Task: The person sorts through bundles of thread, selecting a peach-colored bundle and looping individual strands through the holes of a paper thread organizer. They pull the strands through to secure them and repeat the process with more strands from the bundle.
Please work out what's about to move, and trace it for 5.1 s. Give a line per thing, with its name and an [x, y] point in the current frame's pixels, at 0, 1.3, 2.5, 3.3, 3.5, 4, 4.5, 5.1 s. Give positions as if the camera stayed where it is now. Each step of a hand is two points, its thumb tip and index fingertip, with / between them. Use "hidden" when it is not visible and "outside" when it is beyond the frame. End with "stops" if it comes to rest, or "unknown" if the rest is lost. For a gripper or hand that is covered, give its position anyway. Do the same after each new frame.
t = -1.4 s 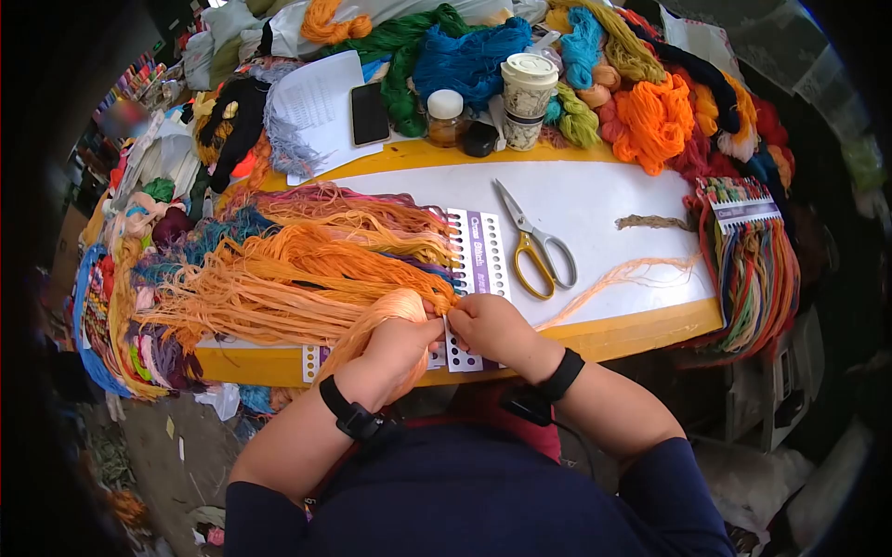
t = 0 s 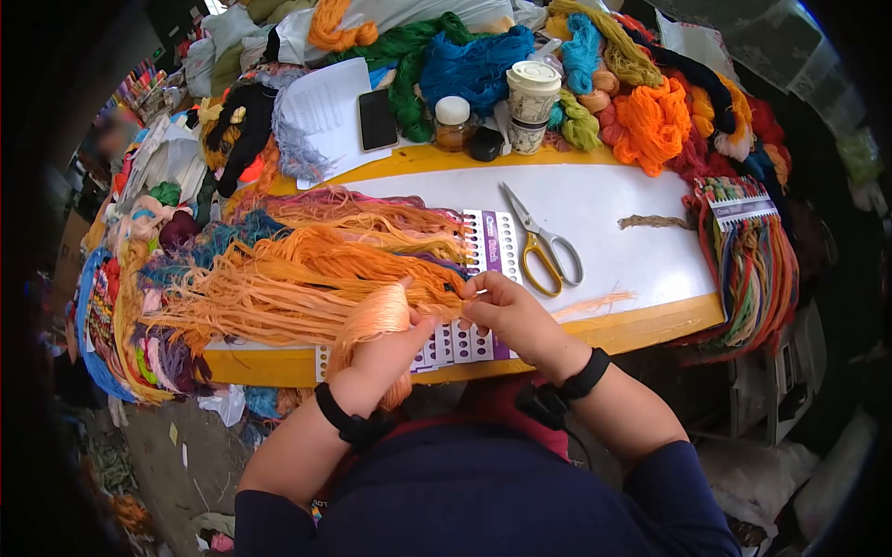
peach thread bundle: [379, 315] [389, 307] [264, 328] [316, 366] stops
peach thread strand: [574, 306] [562, 312] [364, 319] hidden hidden hidden hidden hidden
left hand: [430, 321]/[410, 282] [431, 298]/[436, 280] [238, 279]/[245, 266] [352, 381]/[364, 335] [348, 379]/[362, 338] [360, 380]/[371, 334] [358, 379]/[373, 335] [354, 369]/[370, 334]
right hand: [464, 310]/[463, 300] [474, 306]/[473, 304] [467, 316]/[464, 310] [365, 368]/[358, 370] [367, 368]/[358, 368] [364, 371]/[357, 370] [367, 368]/[363, 372] [365, 366]/[364, 372]

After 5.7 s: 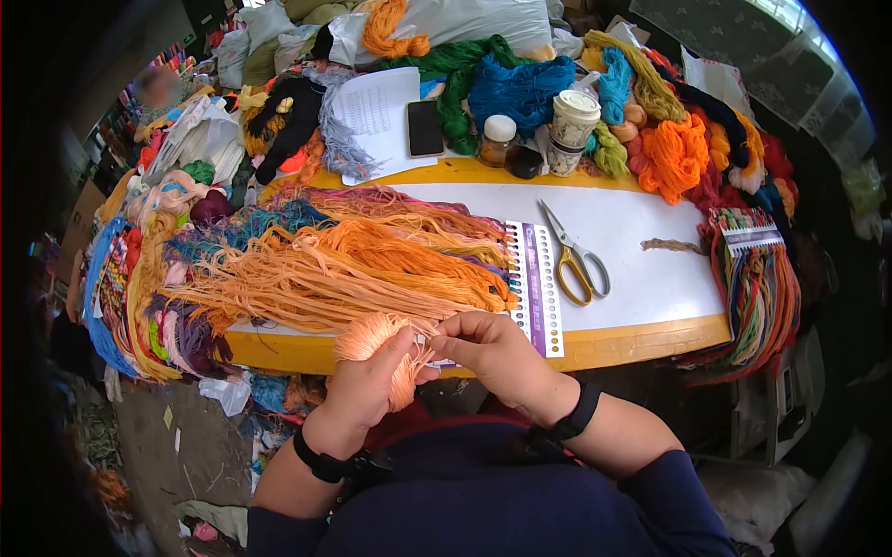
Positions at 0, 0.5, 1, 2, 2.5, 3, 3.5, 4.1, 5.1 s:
peach thread bundle: [379, 338] [379, 344] [315, 373] [299, 371] [465, 316] [478, 306] [469, 298] [482, 308] [329, 396]
peach thread strand: hidden hidden [513, 348] [709, 347] [662, 323] [655, 320] [650, 326] [647, 331] hidden
left hand: [408, 333]/[421, 320] [422, 352]/[428, 328] [238, 336]/[238, 305] [195, 295]/[205, 279] [494, 308]/[500, 305] [516, 312]/[511, 303] [510, 307]/[505, 294] [523, 324]/[523, 301] [338, 406]/[369, 410]
right hand: [436, 342]/[432, 345] [431, 347]/[427, 350] [655, 271]/[640, 275] [825, 277]/[822, 272] [533, 313]/[530, 322] [531, 307]/[530, 326] [531, 310]/[528, 318] [533, 305]/[529, 308] [424, 390]/[410, 321]

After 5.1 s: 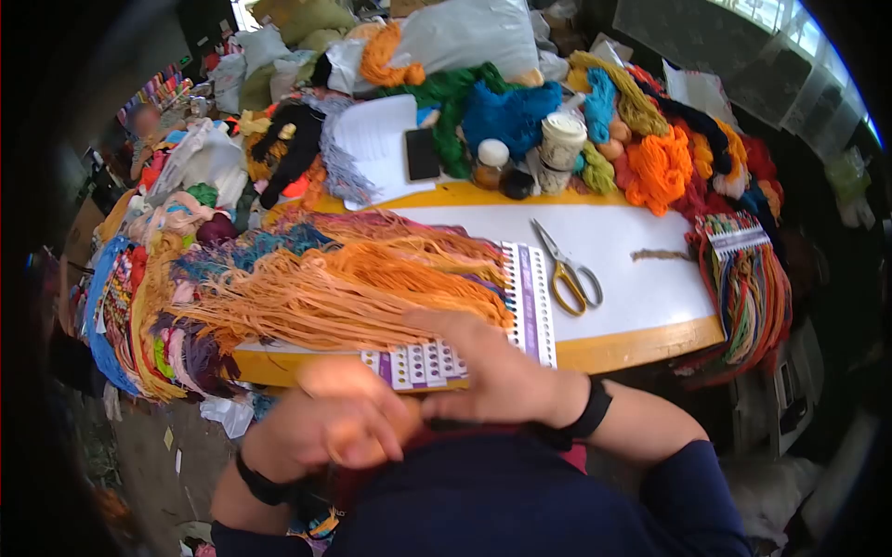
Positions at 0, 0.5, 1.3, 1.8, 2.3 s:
peach thread bundle: [348, 397] [317, 439] [244, 404] [256, 406] [173, 172]
left hand: [358, 406]/[386, 411] [318, 419]/[313, 391] [248, 369]/[231, 336] [257, 418]/[266, 369] [245, 395]/[253, 390]
right hand: [435, 392]/[422, 328] [284, 478]/[291, 490] [237, 462]/[224, 441] [205, 382]/[198, 363] [193, 120]/[242, 60]

